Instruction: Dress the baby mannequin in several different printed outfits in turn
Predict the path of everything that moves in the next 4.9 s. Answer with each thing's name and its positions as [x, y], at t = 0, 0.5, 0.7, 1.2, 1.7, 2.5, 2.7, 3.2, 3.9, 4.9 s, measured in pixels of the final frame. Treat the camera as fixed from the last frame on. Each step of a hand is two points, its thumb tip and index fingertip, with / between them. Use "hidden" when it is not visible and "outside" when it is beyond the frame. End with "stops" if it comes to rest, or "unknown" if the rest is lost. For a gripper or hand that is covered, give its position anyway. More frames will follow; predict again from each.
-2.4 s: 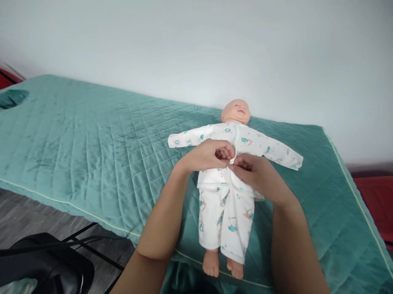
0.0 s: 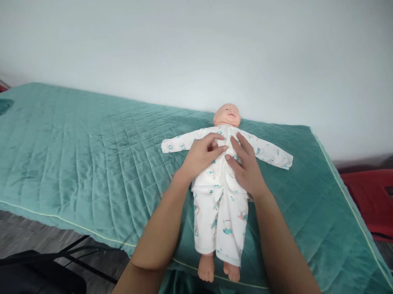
left hand: [226, 147]/[225, 141] [224, 148]/[228, 143] [225, 147]/[229, 144] [224, 146]/[228, 142] [224, 147]/[230, 144] [227, 139]/[232, 129] [214, 139]/[218, 128] [172, 152]/[166, 138] [166, 149]/[166, 140] [161, 141]/[158, 136]
right hand: [227, 157]/[229, 137] [235, 154]/[232, 145] [235, 154]/[229, 146] [232, 156]/[225, 149] [237, 155]/[229, 149] [229, 140]/[228, 129] [240, 139]/[237, 130] [277, 163]/[282, 153] [278, 165]/[284, 156] [284, 164]/[286, 157]

